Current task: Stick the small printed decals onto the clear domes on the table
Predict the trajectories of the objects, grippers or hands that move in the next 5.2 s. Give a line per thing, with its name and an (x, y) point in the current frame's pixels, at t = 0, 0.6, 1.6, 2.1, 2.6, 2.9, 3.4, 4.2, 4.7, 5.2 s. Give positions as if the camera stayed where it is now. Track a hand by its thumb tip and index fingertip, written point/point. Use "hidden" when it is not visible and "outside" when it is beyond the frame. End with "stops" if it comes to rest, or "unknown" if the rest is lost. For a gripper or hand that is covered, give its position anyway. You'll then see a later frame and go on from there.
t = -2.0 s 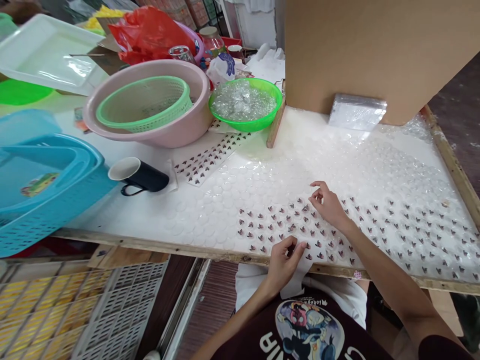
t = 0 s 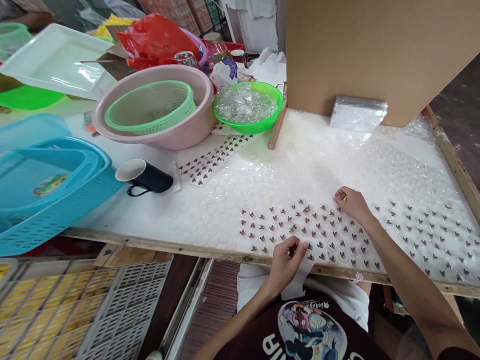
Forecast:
short white decal backing strip: (299, 279) (299, 278) (300, 277) (301, 273) (301, 275) (302, 274) (304, 269) (306, 265) (308, 259) (308, 260)
small butterfly decal: hidden hidden hidden hidden hidden hidden hidden (319, 230) (365, 195) (361, 197)
small butterfly decal: hidden hidden hidden hidden hidden hidden hidden (321, 211) (375, 181) (367, 182)
left hand: (306, 243)/(296, 257) (307, 243)/(296, 257) (307, 243)/(297, 257) (307, 242)/(298, 256) (306, 241)/(297, 255) (304, 240)/(298, 255) (305, 238)/(302, 246) stops
right hand: (336, 198)/(336, 198) (328, 220)/(331, 218) (329, 223)/(326, 224) unknown

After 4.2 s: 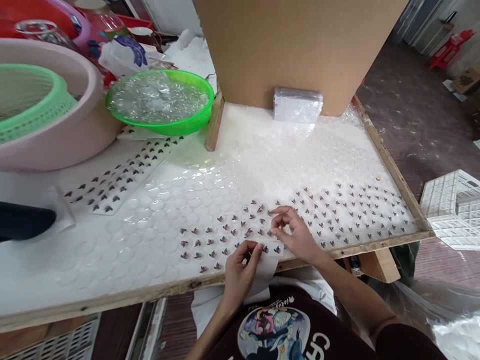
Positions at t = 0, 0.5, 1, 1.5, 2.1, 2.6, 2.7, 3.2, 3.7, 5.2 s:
short white decal backing strip: (264, 272) (266, 264) (266, 266) (266, 265) (266, 265) (266, 267) (266, 266) (266, 268) (268, 260) (269, 260)
small butterfly decal: (271, 232) (316, 185) (313, 187) hidden hidden hidden hidden hidden hidden hidden
small butterfly decal: (270, 212) (322, 170) (316, 173) (321, 179) (318, 182) hidden hidden hidden hidden hidden
left hand: (261, 245)/(261, 255) (262, 245)/(261, 255) (262, 244)/(262, 254) (263, 245)/(262, 255) (262, 245)/(262, 256) (262, 244)/(262, 255) (262, 244)/(262, 255) (263, 245)/(262, 256) (263, 246)/(264, 240) (264, 244)/(262, 253)
right hand: (274, 227)/(275, 211) (317, 183)/(323, 172) (316, 184)/(317, 174) (323, 180)/(323, 182) (320, 182)/(320, 183) (307, 207)/(308, 207) (305, 211)/(306, 208) (306, 207)/(305, 208) (275, 246)/(278, 250) (331, 178)/(334, 168)

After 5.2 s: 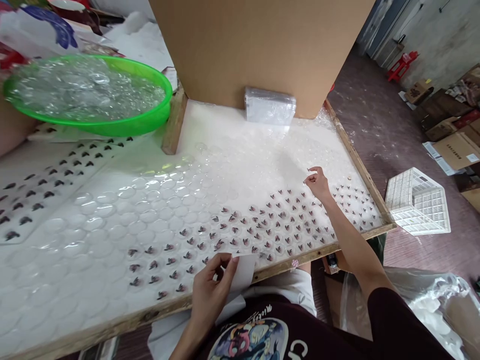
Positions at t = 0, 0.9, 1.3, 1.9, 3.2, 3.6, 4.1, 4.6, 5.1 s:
right hand: (306, 182)/(309, 172) (292, 205)/(291, 192) (290, 213)/(286, 199) (291, 211)/(286, 200) (286, 184)/(284, 186) (284, 187)/(282, 185) (284, 197)/(281, 198) (278, 202)/(275, 204) (275, 216)/(270, 216)

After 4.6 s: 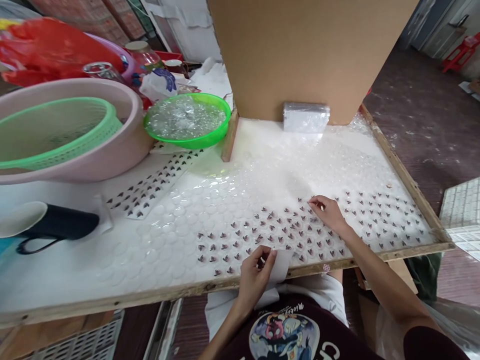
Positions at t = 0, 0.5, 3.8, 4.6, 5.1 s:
long white strip of butterfly decals: (161, 186) (161, 186) (143, 201) (269, 289) (267, 293)
left hand: (274, 251)/(272, 262) (275, 251)/(272, 262) (164, 205)/(148, 205) (274, 254)/(272, 250) (271, 253)/(264, 266)
right hand: (311, 203)/(307, 205) (307, 217)/(302, 216) (362, 217)/(360, 213) (281, 249)/(279, 251) (289, 245)/(288, 247)

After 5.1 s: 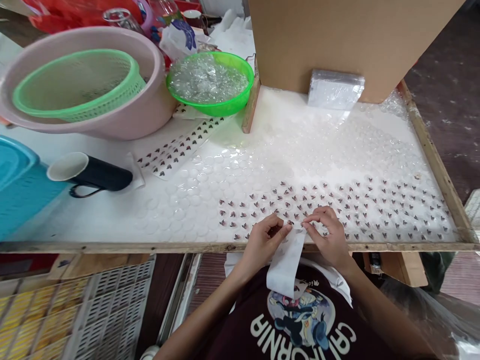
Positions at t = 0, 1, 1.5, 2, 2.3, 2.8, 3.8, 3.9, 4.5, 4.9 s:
long white strip of butterfly decals: (286, 260) (287, 264) (288, 262) (288, 264) (288, 263) (279, 254) (280, 256) (286, 252) (303, 257) (304, 256)
small butterfly decal: hidden hidden hidden hidden hidden hidden hidden hidden (375, 151) (364, 151)
left hand: (290, 225)/(282, 236) (293, 233)/(284, 242) (294, 232)/(285, 242) (294, 232)/(285, 242) (294, 232)/(285, 242) (287, 223)/(286, 225) (289, 219)/(286, 227) (290, 221)/(287, 231) (303, 237)/(293, 253) (303, 238)/(293, 254)
right hand: (308, 220)/(306, 222) (325, 169)/(331, 158) (323, 174)/(320, 161) (316, 168)/(314, 171) (313, 173)/(311, 174) (305, 187)/(303, 188) (304, 222)/(305, 224) (312, 217)/(313, 221) (359, 169)/(373, 158) (355, 163)/(364, 153)

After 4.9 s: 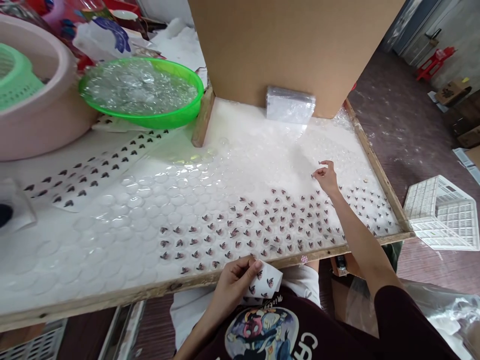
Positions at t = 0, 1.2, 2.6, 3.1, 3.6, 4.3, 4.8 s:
long white strip of butterfly decals: (265, 281) (266, 280) (268, 279) (270, 275) (274, 269) (283, 266) (287, 266)
small butterfly decal: (320, 163) (321, 176) hidden hidden hidden hidden hidden
left hand: (263, 261)/(253, 281) (264, 260)/(254, 278) (268, 259)/(256, 276) (271, 253)/(260, 271) (275, 249)/(264, 264) (287, 246)/(273, 262) (293, 247)/(279, 263)
right hand: (314, 174)/(321, 164) (323, 177)/(322, 178) (329, 207)/(328, 191) (346, 204)/(340, 192) (357, 203)/(355, 189) (370, 197)/(369, 187) (364, 199)/(358, 191)

